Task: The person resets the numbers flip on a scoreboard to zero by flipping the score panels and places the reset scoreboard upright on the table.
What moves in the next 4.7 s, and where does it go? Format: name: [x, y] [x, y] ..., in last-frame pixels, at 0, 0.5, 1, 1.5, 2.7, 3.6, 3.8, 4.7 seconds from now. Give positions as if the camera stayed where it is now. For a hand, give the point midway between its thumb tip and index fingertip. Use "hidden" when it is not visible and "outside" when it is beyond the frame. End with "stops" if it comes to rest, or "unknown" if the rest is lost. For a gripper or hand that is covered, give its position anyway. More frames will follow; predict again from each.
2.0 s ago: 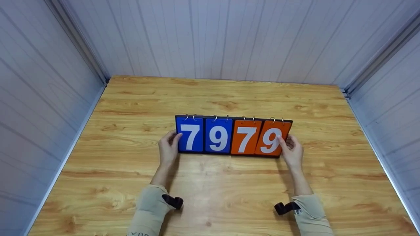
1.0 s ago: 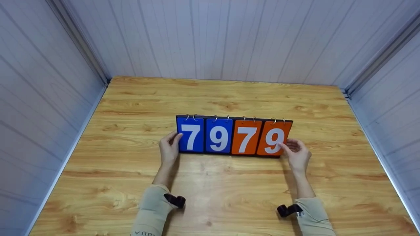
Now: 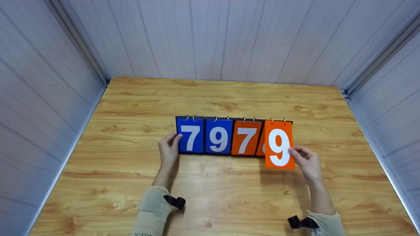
orange number 9 card: [280, 146] [287, 136] [292, 122] [289, 102] [279, 118] hidden hidden hidden
right hand: [289, 149] [297, 141] [297, 121] [293, 105] [287, 111] [283, 139] [282, 140] [283, 143]

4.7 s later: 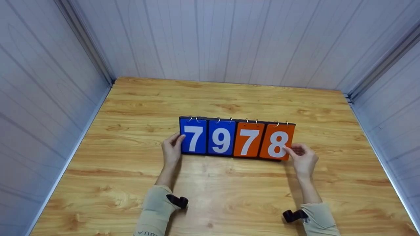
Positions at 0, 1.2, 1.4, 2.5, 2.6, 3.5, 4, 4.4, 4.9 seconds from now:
orange number 8 card: [278, 142] [288, 144] [291, 138] [289, 101] [285, 101] hidden hidden hidden hidden
right hand: [285, 146] [305, 148] [306, 142] [293, 105] [292, 105] [290, 112] [293, 129] [283, 139] [282, 142]

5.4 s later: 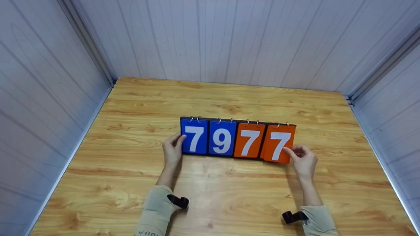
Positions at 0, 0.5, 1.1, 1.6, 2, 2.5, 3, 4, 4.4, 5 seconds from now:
orange number 7 card: [279, 144] [281, 148] [288, 143] [292, 133] [295, 118] [289, 102] [280, 103] hidden hidden hidden
right hand: [286, 148] [290, 151] [303, 148] [301, 137] [300, 121] [293, 108] [286, 106] [294, 123] [284, 139] [282, 141]

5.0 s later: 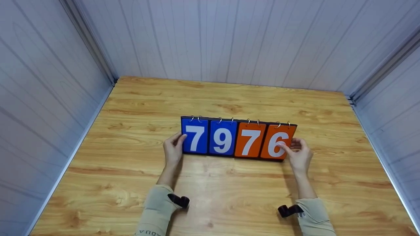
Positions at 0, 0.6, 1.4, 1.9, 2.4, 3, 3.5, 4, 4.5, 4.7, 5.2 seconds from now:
orange number 6 card: [278, 142] [281, 146] [292, 142] [295, 122] [294, 106] [281, 111] hidden hidden hidden hidden hidden
right hand: [283, 141] [287, 146] [304, 139] [304, 126] [298, 107] [288, 107] [293, 115] [285, 137] [283, 140] [286, 142] [289, 146]

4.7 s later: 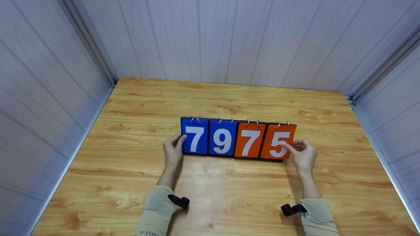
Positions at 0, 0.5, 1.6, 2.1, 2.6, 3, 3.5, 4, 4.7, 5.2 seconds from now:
orange number 5 card: [279, 142] [280, 145] [290, 141] [296, 125] [294, 105] [285, 101] [278, 114] hidden hidden hidden
right hand: [286, 142] [289, 146] [303, 144] [302, 123] [299, 105] [291, 99] [286, 108] [294, 121] [285, 140] [284, 142]

